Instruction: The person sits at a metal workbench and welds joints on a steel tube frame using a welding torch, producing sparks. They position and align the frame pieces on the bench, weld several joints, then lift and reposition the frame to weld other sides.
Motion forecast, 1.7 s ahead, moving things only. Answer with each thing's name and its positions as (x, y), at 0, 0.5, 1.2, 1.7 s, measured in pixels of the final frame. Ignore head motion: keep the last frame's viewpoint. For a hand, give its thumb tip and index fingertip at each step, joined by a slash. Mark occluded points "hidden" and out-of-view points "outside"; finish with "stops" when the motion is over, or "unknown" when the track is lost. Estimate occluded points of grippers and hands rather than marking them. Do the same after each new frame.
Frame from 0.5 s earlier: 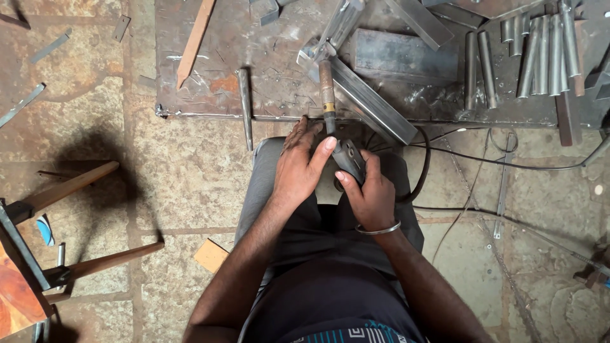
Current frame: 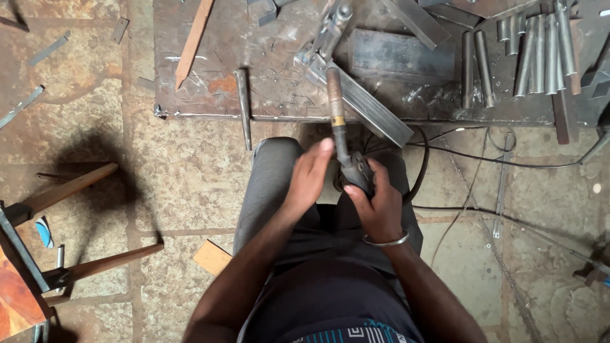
welding torch: (343, 148) (337, 152) (316, 139) (332, 137)
left hand: (329, 145)/(336, 144) (385, 121)/(388, 130) (364, 141)/(383, 129) (386, 142)/(386, 121)
right hand: (347, 185)/(368, 159) (350, 191)/(365, 166) (330, 165)/(344, 149) (338, 170)/(360, 148)

